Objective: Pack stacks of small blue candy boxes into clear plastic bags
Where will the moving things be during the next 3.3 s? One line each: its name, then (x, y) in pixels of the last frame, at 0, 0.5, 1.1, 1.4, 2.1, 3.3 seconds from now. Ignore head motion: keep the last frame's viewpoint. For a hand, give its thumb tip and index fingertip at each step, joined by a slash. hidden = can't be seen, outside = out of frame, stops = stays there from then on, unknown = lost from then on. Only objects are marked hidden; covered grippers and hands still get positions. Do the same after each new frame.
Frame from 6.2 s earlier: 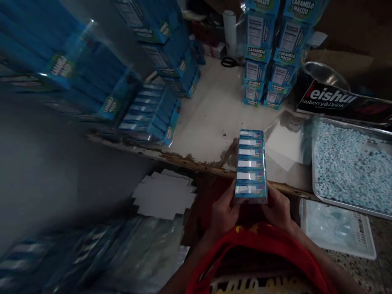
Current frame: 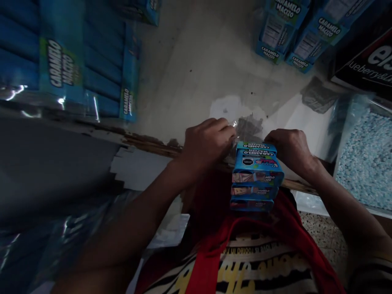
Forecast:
stack of blue candy boxes: (256, 176) (256, 176) (251, 188) (253, 187) (250, 183) (239, 181)
clear plastic bag: (245, 118) (258, 108) (271, 105) (272, 106) (260, 106) (234, 108)
left hand: (232, 136)/(230, 140) (231, 146)/(236, 149) (221, 165)/(233, 160) (225, 157)/(233, 155) (227, 154)/(217, 150) (224, 168)/(222, 163)
right hand: (273, 143)/(268, 145) (284, 149)/(280, 150) (287, 168)/(275, 166) (293, 166)/(281, 170) (280, 170)/(273, 168) (270, 157)/(274, 159)

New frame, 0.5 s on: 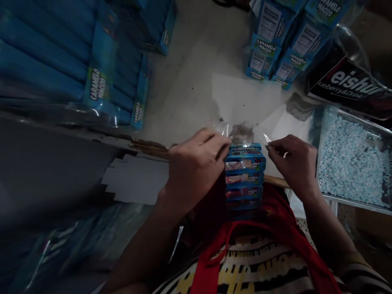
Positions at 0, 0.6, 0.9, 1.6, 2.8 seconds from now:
stack of blue candy boxes: (244, 178) (243, 181) (244, 180) (242, 180) (233, 181)
clear plastic bag: (245, 114) (253, 110) (254, 111) (246, 113) (226, 116)
left hand: (225, 143)/(229, 146) (217, 158)/(226, 153) (219, 152)/(227, 150) (222, 153)/(213, 149) (219, 168)/(217, 165)
right hand: (268, 146)/(266, 148) (270, 159)/(261, 158) (273, 156)/(265, 161) (266, 163)/(259, 160) (258, 155)/(262, 157)

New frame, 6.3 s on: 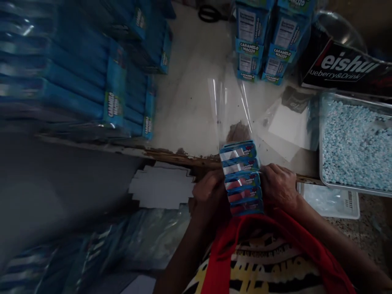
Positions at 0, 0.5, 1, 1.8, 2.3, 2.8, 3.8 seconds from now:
stack of blue candy boxes: (242, 178) (253, 175) (252, 176) (245, 179) (247, 180) (252, 150) (254, 146)
clear plastic bag: (233, 127) (252, 133) (256, 128) (239, 138) (248, 168) (252, 150) (254, 147)
left hand: (227, 177)/(229, 176) (235, 170)/(233, 166) (231, 180)/(236, 178) (234, 186)/(232, 189) (237, 211)/(234, 212) unknown
right hand: (265, 169)/(264, 177) (276, 166)/(276, 169) (271, 180)/(273, 183) (273, 182)/(273, 191) (281, 205)/(283, 213) (265, 190)/(268, 170) (266, 183)/(264, 169)

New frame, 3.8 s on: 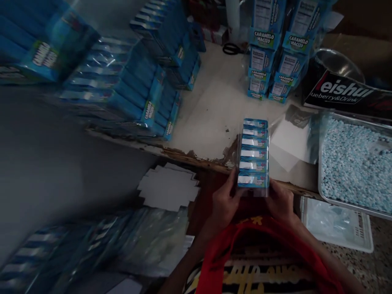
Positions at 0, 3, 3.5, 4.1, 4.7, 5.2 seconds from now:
stack of blue candy boxes: (254, 155) (106, 65) stops
clear plastic bag: (254, 157) (106, 65) stops
stack of blue candy boxes: (162, 33) hidden hidden (240, 187) (239, 182) (239, 182)
clear plastic bag: hidden (282, 144) (282, 144) (279, 140) (272, 136) (261, 125)
right hand: (263, 191)/(261, 178) (292, 155)/(288, 154) (276, 162)/(274, 160) (281, 154)/(280, 155) (257, 142)/(268, 148) (253, 137)/(252, 142)

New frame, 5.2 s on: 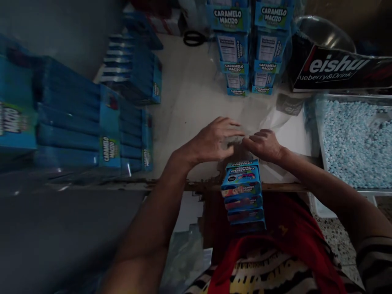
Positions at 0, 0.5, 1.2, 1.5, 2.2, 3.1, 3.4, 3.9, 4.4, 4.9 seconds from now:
clear plastic bag: (254, 127) (245, 129) (237, 133) (232, 129) (218, 139) (195, 138) (217, 139) (234, 149) (227, 152) (227, 162)
left hand: (235, 143)/(244, 135) (223, 144)/(228, 146) (222, 169)/(222, 172) (214, 173)/(217, 176) (214, 191)/(207, 190) (217, 188)/(219, 188) (220, 190)/(219, 192) (225, 200)/(223, 204) (224, 206)/(222, 208) (224, 217)/(228, 217)
right hand: (248, 141)/(248, 145) (253, 152)/(256, 151) (264, 161)/(264, 166) (264, 169)/(263, 175) (257, 187)/(256, 187) (254, 181)/(261, 184) (260, 186)/(266, 190) (267, 203)/(274, 208) (271, 198)/(273, 200) (267, 215)/(267, 211)

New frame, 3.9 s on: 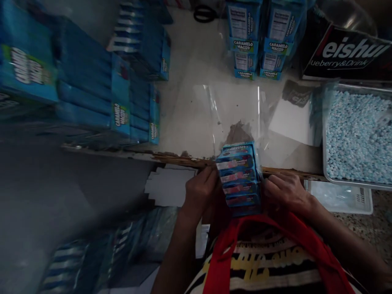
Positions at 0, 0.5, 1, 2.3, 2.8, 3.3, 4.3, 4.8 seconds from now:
stack of blue candy boxes: (239, 178) (237, 179) (238, 179) (243, 181) (246, 188) (242, 150) (241, 143) (239, 139)
clear plastic bag: (235, 127) (227, 127) (226, 133) (235, 132) (246, 177) (244, 153) (240, 148) (238, 144)
left hand: (222, 177)/(220, 181) (222, 182)/(219, 185) (221, 192)/(224, 191) unknown
right hand: (262, 181)/(268, 188) (266, 178)/(268, 181) (261, 191)/(261, 189) (264, 162)/(255, 140) (273, 201)/(261, 170) (268, 184)/(261, 158) (257, 180)/(261, 148) (255, 146)/(251, 128)

